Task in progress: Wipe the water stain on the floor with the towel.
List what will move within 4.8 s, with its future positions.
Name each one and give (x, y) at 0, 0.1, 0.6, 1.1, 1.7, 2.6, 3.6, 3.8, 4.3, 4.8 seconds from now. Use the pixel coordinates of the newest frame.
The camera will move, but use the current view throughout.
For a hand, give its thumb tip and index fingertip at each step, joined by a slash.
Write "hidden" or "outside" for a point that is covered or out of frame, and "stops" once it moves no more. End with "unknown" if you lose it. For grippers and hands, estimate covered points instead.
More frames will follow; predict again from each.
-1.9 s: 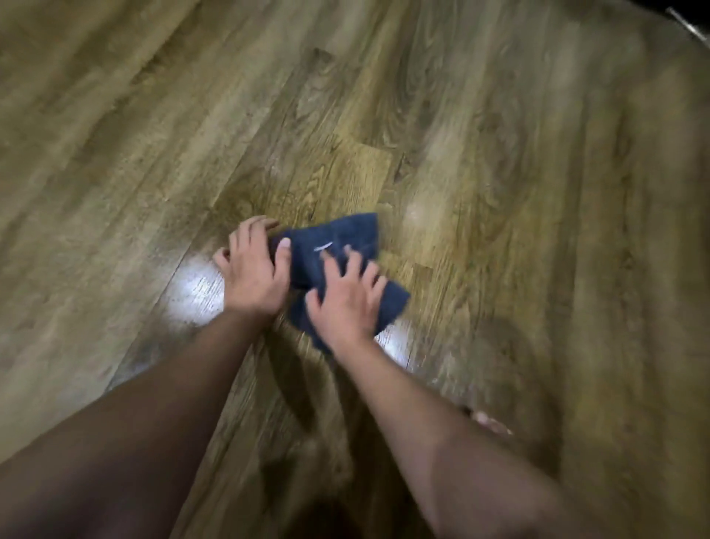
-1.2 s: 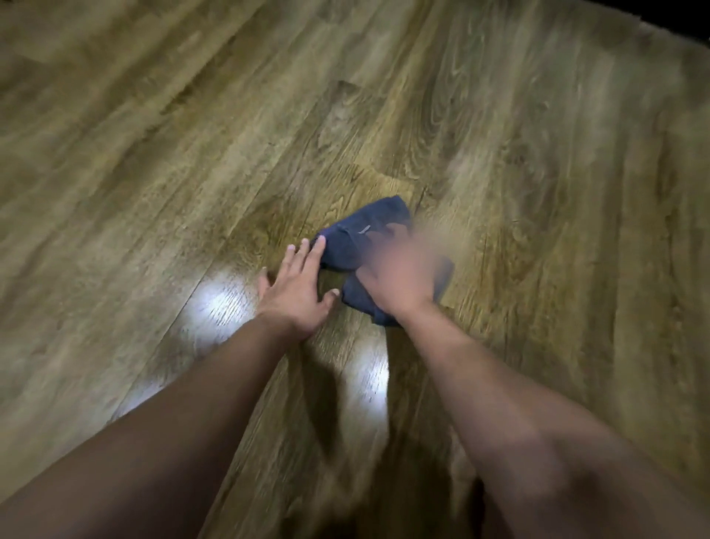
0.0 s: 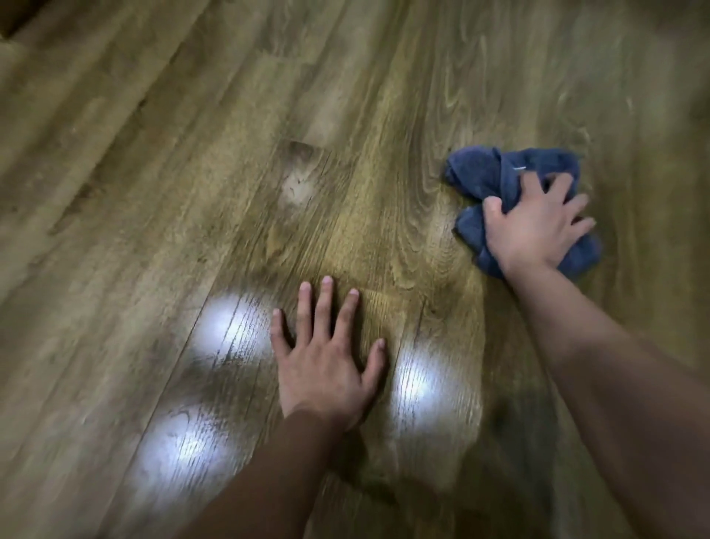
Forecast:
blue-gray towel: (521, 207) (518, 207) (409, 234) (282, 380) outside outside outside outside outside outside
left hand: (377, 339)/(348, 291) (377, 337)/(348, 290) (379, 335)/(339, 280) (132, 503)/(163, 455) outside outside/(218, 530) outside outside outside outside/(96, 532)
right hand: (496, 200)/(524, 188) (490, 201)/(519, 188) (376, 239)/(396, 207) (257, 408)/(260, 356) outside outside/(463, 536) outside outside outside outside/(184, 515)

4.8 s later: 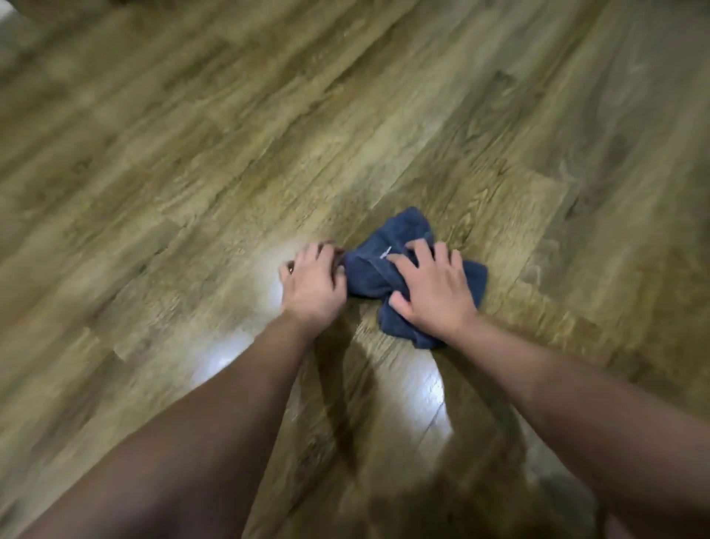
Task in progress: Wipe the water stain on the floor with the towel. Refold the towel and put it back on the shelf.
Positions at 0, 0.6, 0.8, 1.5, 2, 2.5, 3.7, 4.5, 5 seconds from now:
blue-gray towel: (413, 276) (409, 165) (408, 125) (399, 54) (396, 62) (440, 151) hidden hidden hidden
left hand: (336, 268)/(340, 251) (355, 174)/(354, 152) (357, 150)/(354, 127) (359, 152)/(355, 138) (360, 146)/(357, 136) (355, 148)/(350, 132) unknown
right hand: (393, 293)/(396, 258) (386, 168)/(397, 148) (386, 123)/(402, 106) (378, 52)/(395, 41) (379, 68)/(388, 51) (422, 161)/(433, 142) unknown

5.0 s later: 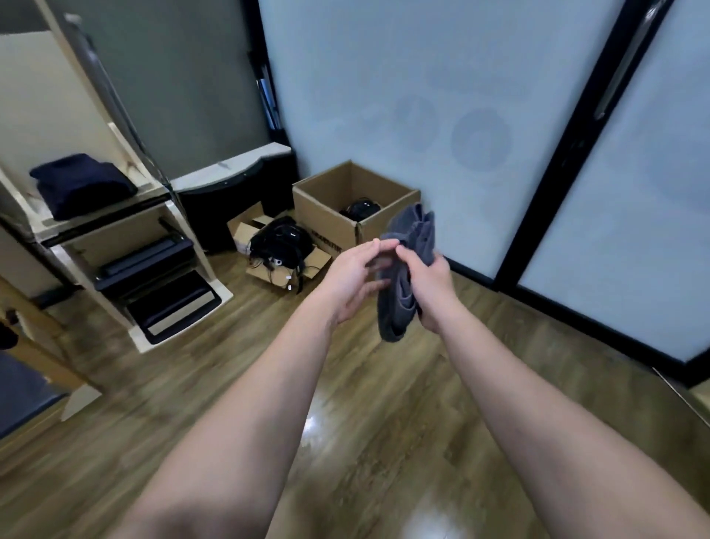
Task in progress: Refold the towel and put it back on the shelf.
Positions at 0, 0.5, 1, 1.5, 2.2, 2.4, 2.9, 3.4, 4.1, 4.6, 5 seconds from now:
blue-gray towel: (406, 272) (387, 256) (406, 259) (419, 267) (442, 282) (442, 292) (436, 218) (415, 257) (436, 297) (431, 311) (435, 311)
left hand: (376, 241)/(396, 245) (360, 228)/(367, 238) (366, 219)/(364, 214) (393, 226)/(362, 230) (415, 268)/(380, 251) (417, 246)/(408, 229) (408, 146)/(412, 158) (375, 113)/(429, 146) (450, 231)/(446, 255) (414, 257)/(430, 255) (431, 254)/(445, 249)
right hand: (396, 247)/(400, 248) (416, 217)/(382, 227) (457, 217)/(447, 222) (441, 217)/(431, 232) (469, 203)/(462, 211) (466, 210)/(455, 215) (513, 154)/(508, 174) (495, 171)/(481, 171) (480, 217)/(465, 207) (480, 251)/(461, 245) (479, 262)/(456, 251)

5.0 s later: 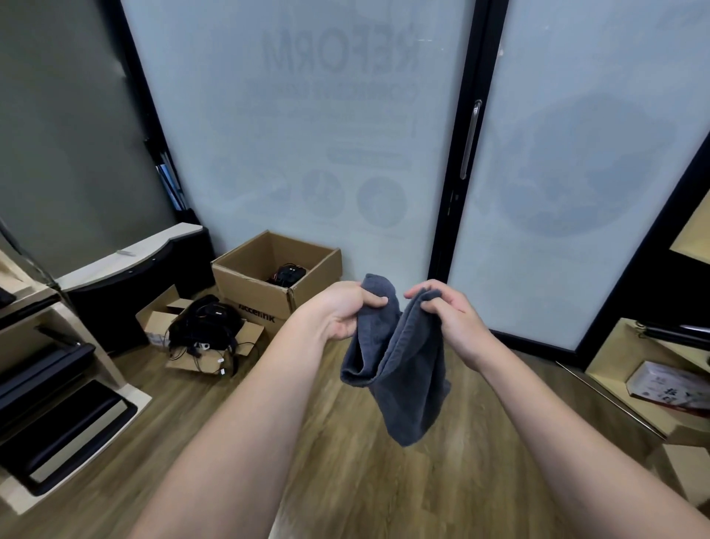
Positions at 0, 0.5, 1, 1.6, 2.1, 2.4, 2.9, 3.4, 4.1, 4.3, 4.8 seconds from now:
blue-gray towel: (399, 355) (400, 360) (409, 358) (404, 362) (393, 354) (392, 356) (413, 327) (409, 301) (430, 304) (438, 306) (478, 296)
left hand: (384, 307)/(393, 300) (393, 303)/(409, 300) (400, 306)/(411, 305) (399, 299)/(397, 293) (398, 297)/(396, 291) (397, 293)/(399, 289) (406, 313)/(387, 303) (384, 242)/(358, 242) (383, 241)/(376, 229) (387, 246)/(393, 242) (415, 277)/(419, 271)
right hand: (424, 305)/(406, 300) (411, 298)/(408, 293) (420, 301)/(417, 298) (411, 304)/(413, 297) (400, 300)/(408, 298) (399, 297)/(410, 285) (429, 255)/(430, 246) (467, 231)/(478, 228) (478, 221)/(488, 214) (482, 222)/(495, 215) (492, 210)/(506, 201)

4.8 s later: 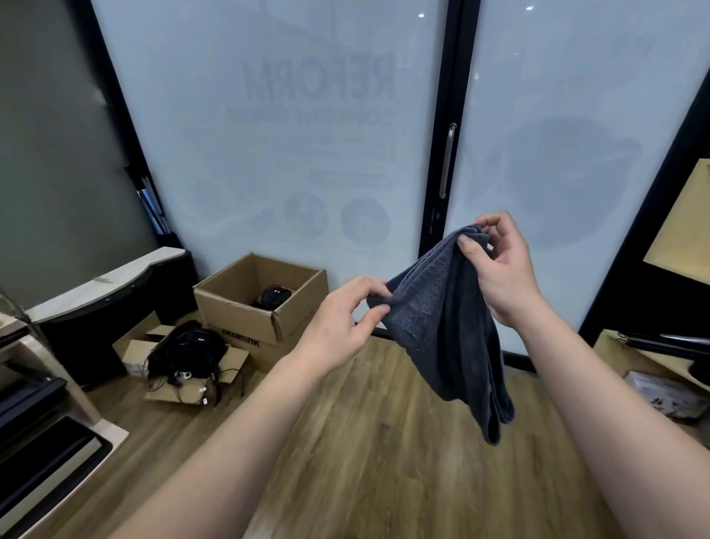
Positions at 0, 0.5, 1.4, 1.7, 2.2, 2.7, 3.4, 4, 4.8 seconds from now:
blue-gray towel: (449, 325) (434, 337) (405, 415) (394, 383) (364, 396) (370, 366) (389, 354) (399, 309) (436, 278)
left hand: (386, 307)/(390, 301) (379, 300)/(364, 297) (367, 376)/(370, 382) (389, 332)/(383, 338) (367, 316)/(352, 325) (330, 299)/(327, 320) (359, 308)/(344, 285) (346, 291)/(348, 264) (387, 209)/(398, 215)
right hand: (459, 237)/(471, 229) (460, 249)/(470, 244) (422, 370)/(411, 382) (410, 343)/(393, 361) (397, 365)/(395, 368) (426, 332)/(440, 322) (438, 317)/(427, 309) (444, 271)/(456, 251) (476, 248)/(473, 244)

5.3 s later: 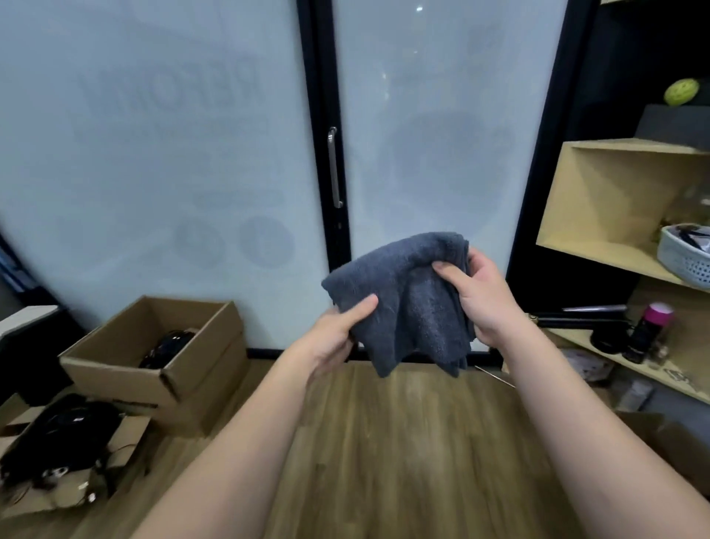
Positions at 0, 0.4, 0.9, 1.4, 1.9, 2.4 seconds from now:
blue-gray towel: (406, 300) (541, 254) (568, 226) (575, 233) (603, 242) (617, 245)
left hand: (382, 296)/(379, 294) (516, 215)/(511, 225) (543, 198)/(548, 212) (562, 228)/(556, 224) (597, 233)/(589, 229) (614, 250)/(597, 231)
right hand: (433, 261)/(431, 250) (582, 220)/(565, 231) (591, 212)/(593, 207) (597, 218)/(596, 220) (624, 236)/(626, 234) (617, 246)/(628, 243)

